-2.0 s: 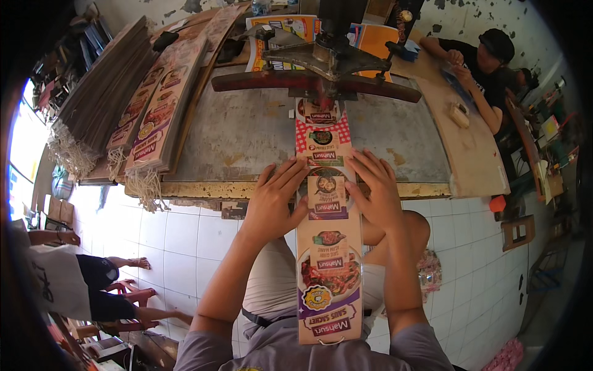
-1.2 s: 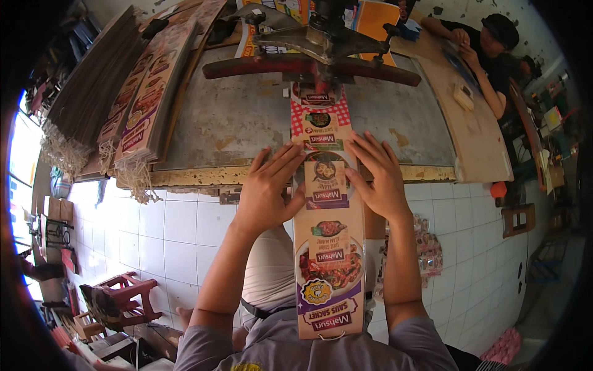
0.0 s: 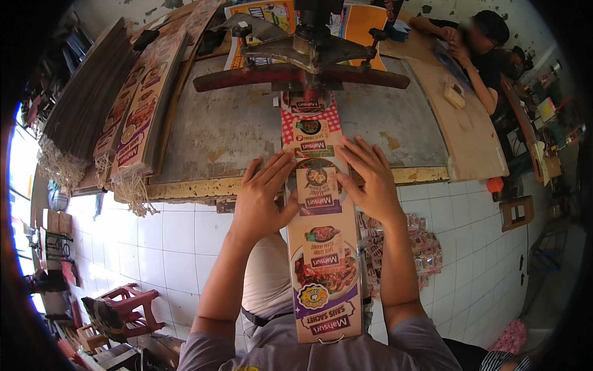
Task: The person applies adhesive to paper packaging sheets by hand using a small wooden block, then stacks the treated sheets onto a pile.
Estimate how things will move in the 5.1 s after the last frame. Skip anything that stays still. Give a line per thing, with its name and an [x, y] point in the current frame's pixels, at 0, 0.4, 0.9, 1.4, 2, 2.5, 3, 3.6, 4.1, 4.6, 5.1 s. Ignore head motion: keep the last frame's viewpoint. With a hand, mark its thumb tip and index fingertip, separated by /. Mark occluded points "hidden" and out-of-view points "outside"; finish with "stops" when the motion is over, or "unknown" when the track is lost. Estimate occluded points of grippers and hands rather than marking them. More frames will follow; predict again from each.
small wooden block: [454, 96] [454, 96] [450, 94] [411, 130] [306, 123] [305, 116] stops
right hand: [339, 176]/[339, 149] [380, 145]/[379, 128] [449, 104]/[452, 91] [422, 162]/[423, 137] [316, 140]/[307, 118] [315, 135]/[305, 114] [311, 135]/[309, 114] [337, 119]/[338, 107] [333, 125]/[333, 104] [329, 129]/[332, 107] [338, 125]/[335, 105]

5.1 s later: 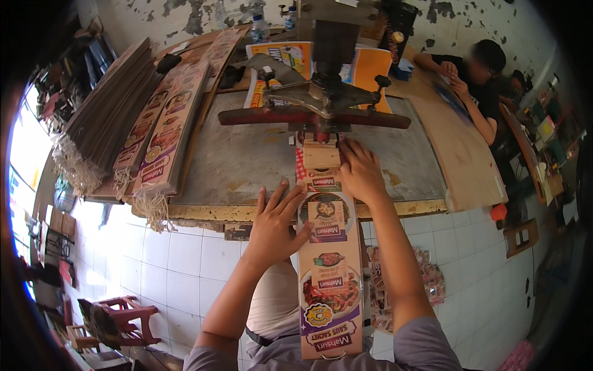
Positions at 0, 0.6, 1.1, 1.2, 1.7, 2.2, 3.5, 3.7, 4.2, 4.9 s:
small wooden block: [321, 154] [319, 166] [444, 141] [449, 137] [453, 129] stops
left hand: [307, 225]/[302, 192] [304, 228]/[299, 197] [283, 247]/[272, 218] [284, 246]/[273, 218] stops
right hand: [345, 163]/[343, 144] [334, 187]/[335, 171] [446, 151]/[449, 144] [451, 145]/[453, 138] [455, 141]/[457, 132] [453, 143]/[456, 132] [452, 147]/[452, 143] [450, 151]/[452, 146] [396, 202]/[397, 191] [382, 220]/[382, 200]

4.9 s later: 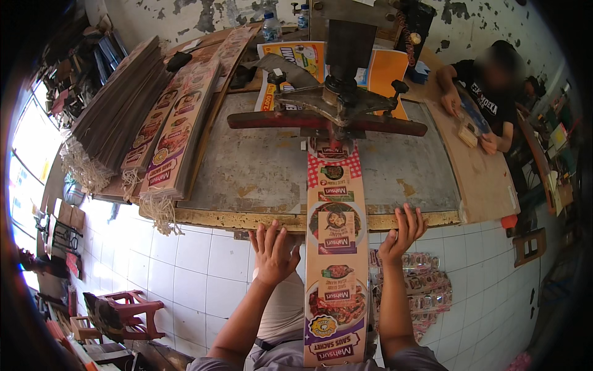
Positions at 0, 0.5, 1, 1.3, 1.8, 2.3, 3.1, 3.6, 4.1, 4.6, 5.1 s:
long printed Mahsuri packaging strip: [337, 256] [337, 256] [337, 256] [337, 255] [338, 248] [336, 209] [336, 220] stops
left hand: [295, 248]/[282, 228] [296, 249]/[281, 227] [291, 259]/[282, 234] [302, 284]/[300, 258] [313, 285]/[305, 254] [309, 234]/[304, 208] [312, 244]/[310, 213] [313, 247]/[311, 214] [312, 247]/[310, 214] [312, 247]/[310, 213] [316, 247]/[313, 209]
right hand: [395, 231]/[395, 209] [395, 231]/[396, 210] [395, 229]/[396, 210] [372, 235]/[365, 214] [352, 233]/[352, 204] [350, 186]/[348, 160] [355, 209]/[356, 183] [354, 211]/[356, 185] [353, 211]/[355, 185] [354, 210]/[356, 185] [463, 142]/[468, 127]

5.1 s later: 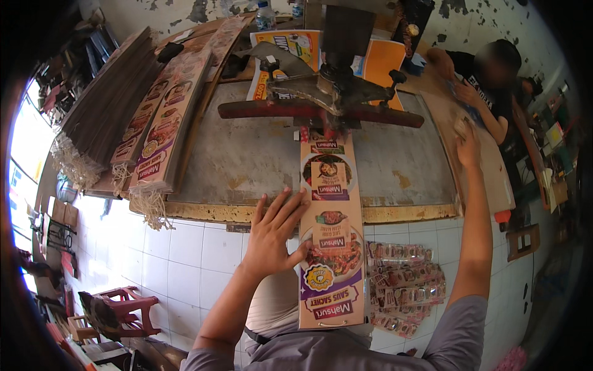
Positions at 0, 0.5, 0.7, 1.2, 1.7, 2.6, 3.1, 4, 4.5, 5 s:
small wooden block: [461, 127] [462, 132] [452, 144] [329, 197] [322, 157] [320, 153] [322, 154] [462, 144] [461, 128] [462, 129]
right hand: [459, 136]/[465, 121] [466, 138]/[468, 127] [459, 157]/[459, 145] [349, 217]/[339, 197] [332, 169]/[326, 150] [331, 170]/[328, 153] [332, 170]/[330, 152] [463, 150]/[465, 143] [463, 136]/[465, 127] [429, 176]/[432, 169]

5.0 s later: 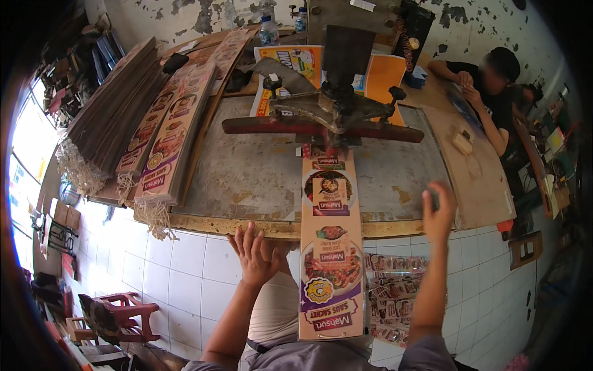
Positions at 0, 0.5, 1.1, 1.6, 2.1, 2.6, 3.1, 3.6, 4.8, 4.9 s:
long printed Mahsuri packaging strip: [331, 230] [331, 230] [331, 230] [331, 230] [331, 230] [331, 230] [331, 228] [331, 229] [332, 197] [332, 196]
left hand: [273, 248]/[258, 231] [277, 245]/[261, 231] [276, 244]/[261, 231] [277, 244]/[260, 231] [277, 247]/[260, 231] [282, 282]/[274, 257] [297, 293]/[299, 275] [301, 297]/[303, 279] [298, 242]/[296, 216] [302, 238]/[300, 211]
right hand: [430, 191]/[433, 183] [412, 231]/[412, 211] unknown

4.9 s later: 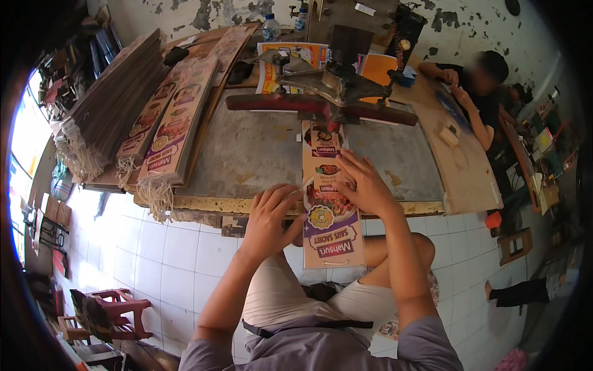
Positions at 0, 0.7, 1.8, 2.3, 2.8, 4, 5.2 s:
right hand: [335, 186]/[340, 159] [345, 203]/[349, 178] unknown

